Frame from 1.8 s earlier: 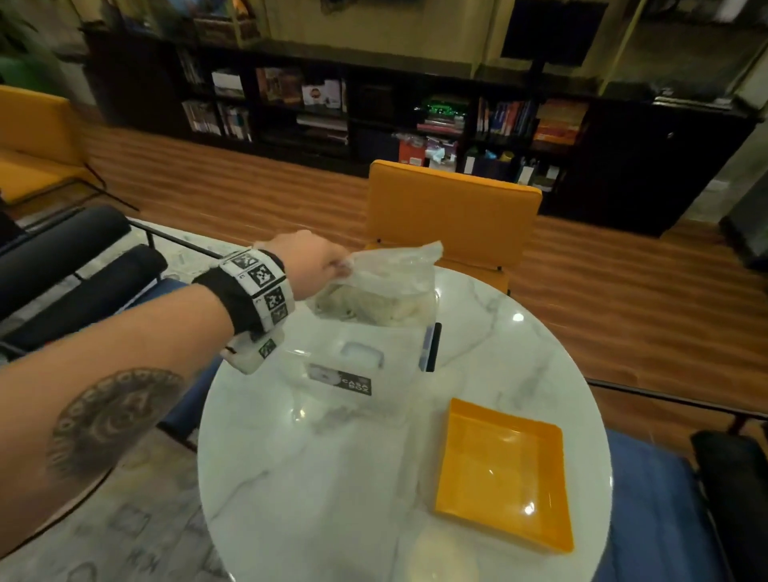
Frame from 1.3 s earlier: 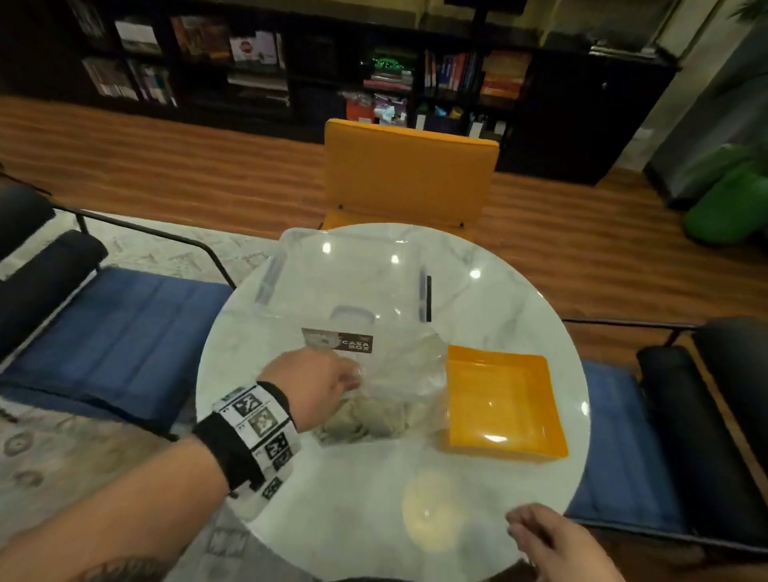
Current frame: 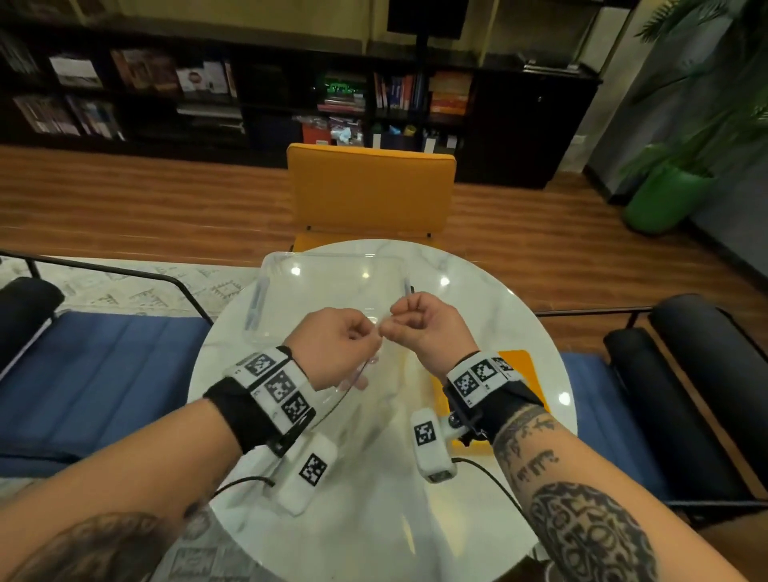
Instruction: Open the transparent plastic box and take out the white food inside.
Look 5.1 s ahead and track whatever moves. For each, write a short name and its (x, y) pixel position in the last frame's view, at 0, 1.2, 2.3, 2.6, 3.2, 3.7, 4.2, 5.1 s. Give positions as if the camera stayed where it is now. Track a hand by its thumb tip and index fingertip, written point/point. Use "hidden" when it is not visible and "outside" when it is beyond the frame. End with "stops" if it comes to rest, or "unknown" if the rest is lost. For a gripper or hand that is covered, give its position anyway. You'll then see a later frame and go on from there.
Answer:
clear zip bag of white food: (366, 384) (385, 409) (378, 411) (379, 407) (373, 415) (361, 422) (364, 419) (377, 426)
left hand: (381, 333)/(377, 343) (383, 344)/(387, 348) (383, 352)/(379, 360) (359, 361)/(365, 370) (361, 364)/(363, 377) (323, 366)/(328, 371) (340, 378)/(344, 403) (330, 396)/(337, 397)
right hand: (382, 330)/(394, 314) (397, 337)/(394, 344) (392, 368)/(393, 375) (402, 365)/(401, 369) (384, 384)/(392, 391) (425, 422)/(428, 420) (402, 368)/(399, 369) (396, 389)/(394, 409)

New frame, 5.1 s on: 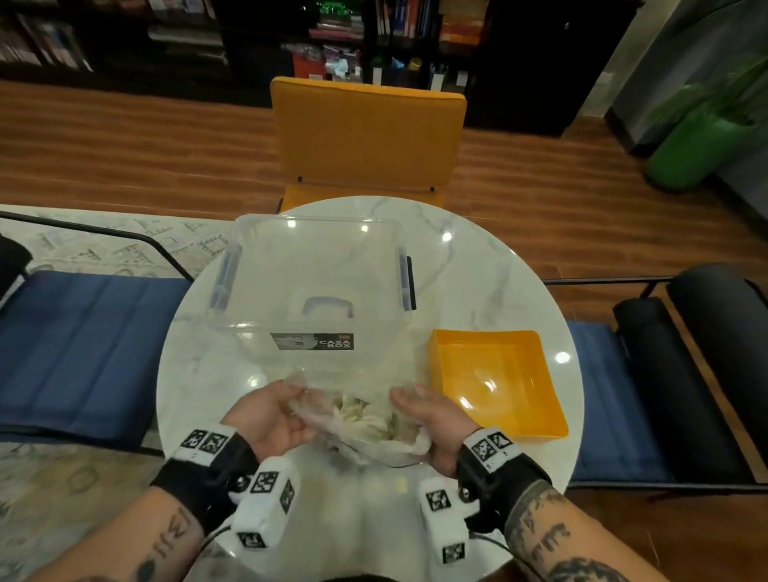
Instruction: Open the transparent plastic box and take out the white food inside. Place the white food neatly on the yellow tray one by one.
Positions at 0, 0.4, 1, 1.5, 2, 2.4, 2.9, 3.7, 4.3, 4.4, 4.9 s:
yellow square tray: (496, 383) (496, 383) (496, 383) (496, 383) (494, 385) (497, 387) (492, 390) (492, 396) stops
white food slice: hidden hidden hidden hidden hidden hidden hidden hidden (462, 368) (462, 375) (436, 357)
handful of white food slices: hidden hidden hidden hidden hidden hidden (343, 384) (408, 387) (436, 367) (431, 368) (428, 367)
left hand: (309, 388)/(319, 388) (322, 389)/(329, 398) (323, 380)/(307, 360) (307, 421)/(327, 358) (352, 420)/(357, 389) (364, 394)/(355, 387) (342, 358)/(341, 357) (421, 382)/(412, 369) (456, 371)/(453, 362) (447, 370)/(449, 360) (444, 366)/(448, 353)
right hand: (384, 385)/(383, 404) (392, 387)/(392, 396) (402, 383)/(396, 368) (385, 438)/(375, 364) (462, 426)/(454, 397) (467, 442)/(461, 441) (466, 446)/(456, 440) (464, 451)/(454, 433) (460, 376)/(463, 374) (463, 377)/(467, 375) (433, 360)/(437, 361)

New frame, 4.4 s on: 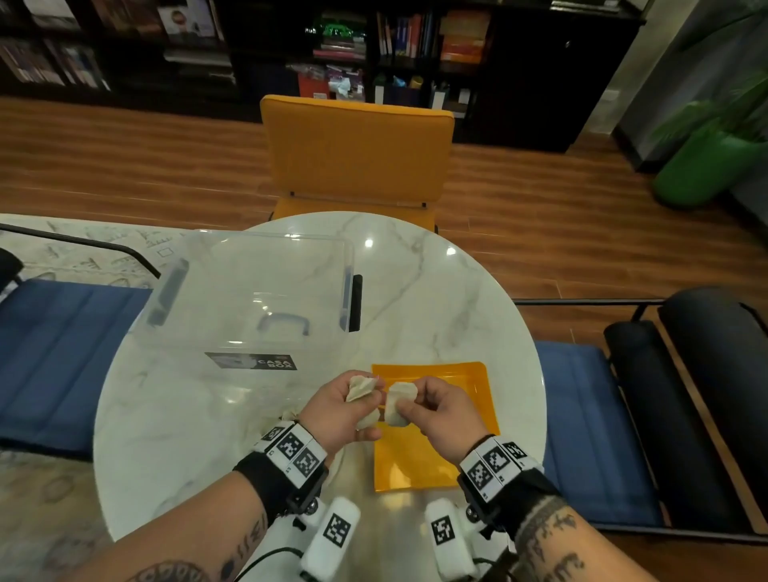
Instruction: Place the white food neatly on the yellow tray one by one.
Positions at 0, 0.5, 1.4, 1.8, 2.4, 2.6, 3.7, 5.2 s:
white food slice: (400, 402) (387, 379) (387, 375) hidden hidden hidden (387, 368) (387, 368)
left hand: (379, 397)/(382, 386) (385, 391)/(390, 377) (381, 393)/(376, 383) (383, 389)/(389, 378) (399, 393)/(391, 376) (395, 396)/(388, 381) (381, 410)/(372, 415) (374, 407)/(374, 400)
right hand: (399, 404)/(404, 402) (381, 383)/(387, 384) (384, 382)/(393, 382) (398, 375)/(389, 370) (405, 382)/(405, 385) (404, 391)/(404, 391) (387, 392)/(396, 391) (395, 409)/(407, 416)

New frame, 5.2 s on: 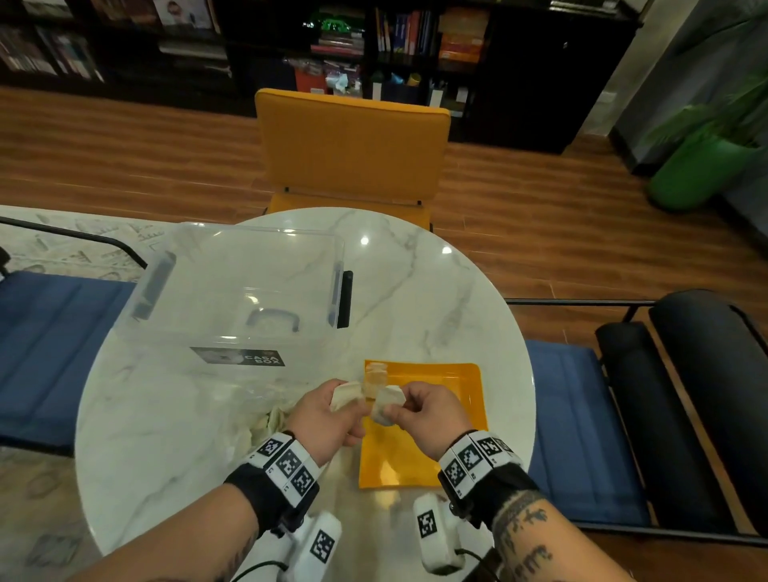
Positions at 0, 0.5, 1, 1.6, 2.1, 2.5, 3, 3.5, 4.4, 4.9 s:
white food slice: (388, 403) (377, 386) stops
handful of white food slices: (347, 395) (345, 403) (346, 405) (344, 395) (346, 399) (344, 400) (347, 410) (348, 410) (352, 401) (372, 386)
left hand: (361, 405)/(362, 399) (365, 412)/(360, 408) (367, 413)/(358, 414) (356, 404)/(361, 396) (383, 411)/(369, 402) (373, 407)/(366, 401) (371, 420)/(362, 423) (372, 426)/(361, 425) (370, 421)/(363, 403) (370, 394)/(372, 392)
right hand: (383, 407)/(395, 414) (372, 398)/(382, 402) (384, 391)/(389, 389) (383, 381)/(384, 377) (386, 383)/(388, 391) (376, 410)/(379, 404) (383, 411)/(388, 411) (382, 402)/(388, 400) (370, 401)/(371, 391) (373, 376)/(375, 371)

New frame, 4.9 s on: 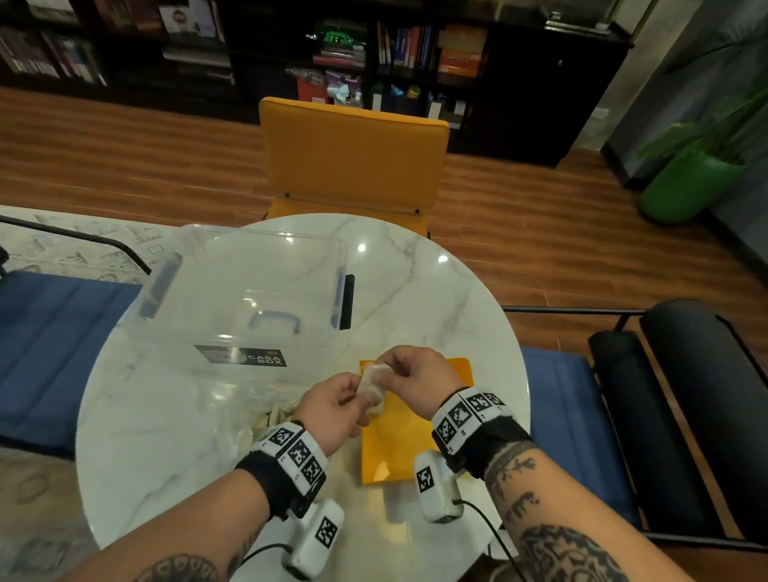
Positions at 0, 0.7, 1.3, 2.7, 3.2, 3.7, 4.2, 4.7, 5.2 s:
handful of white food slices: (373, 385) (381, 409) stops
handful of white food slices: hidden hidden hidden hidden (260, 400) (283, 419) (277, 397) (285, 387) (293, 375)
left hand: (371, 394)/(372, 392) (371, 412)/(362, 391) (374, 415)/(366, 391) (298, 432)/(291, 410) (254, 390)/(256, 395) (295, 431)/(297, 405) (274, 383)/(268, 392) (282, 384)/(254, 401) (311, 347)/(318, 377)
right hand: (375, 376)/(376, 371) (387, 412)/(391, 407) (382, 399)/(385, 400) (391, 479)/(390, 484) (391, 478)/(391, 484) (390, 477)/(390, 486) (390, 477)/(390, 486) (390, 477)/(390, 485) (384, 465)/(388, 462)

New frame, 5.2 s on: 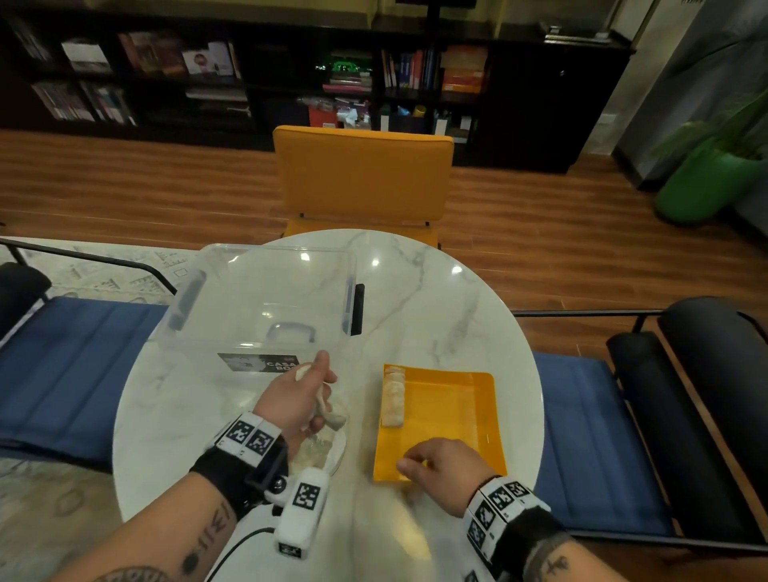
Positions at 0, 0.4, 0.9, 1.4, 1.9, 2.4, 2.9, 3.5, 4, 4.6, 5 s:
white food slice: (332, 419) (388, 388) (408, 380) (407, 387) (396, 415) (393, 417) (393, 417) hidden hidden (393, 411) (393, 411)
handful of white food slices: (308, 377) (350, 358) (373, 372) (373, 376) (371, 413) (371, 414) (370, 410) (397, 398) (401, 390) (402, 430) (394, 429)
left hand: (324, 350)/(332, 378) (367, 334)/(376, 360) (398, 371)/(398, 376) (391, 371)/(397, 378) (389, 415)/(377, 420) (389, 418)/(376, 422) (384, 414)/(369, 406) (414, 391)/(410, 409) (407, 402)/(403, 410) (379, 414)/(373, 417) (385, 425)/(378, 417)
right hand: (397, 463)/(402, 462) (390, 398)/(395, 401) (399, 395)/(413, 397) (404, 403)/(414, 410) (394, 424)/(406, 423) (396, 428)/(407, 426) (391, 422)/(407, 421) (408, 378)/(405, 376) (410, 379)/(409, 377) (405, 428)/(411, 425) (395, 429)/(403, 426)

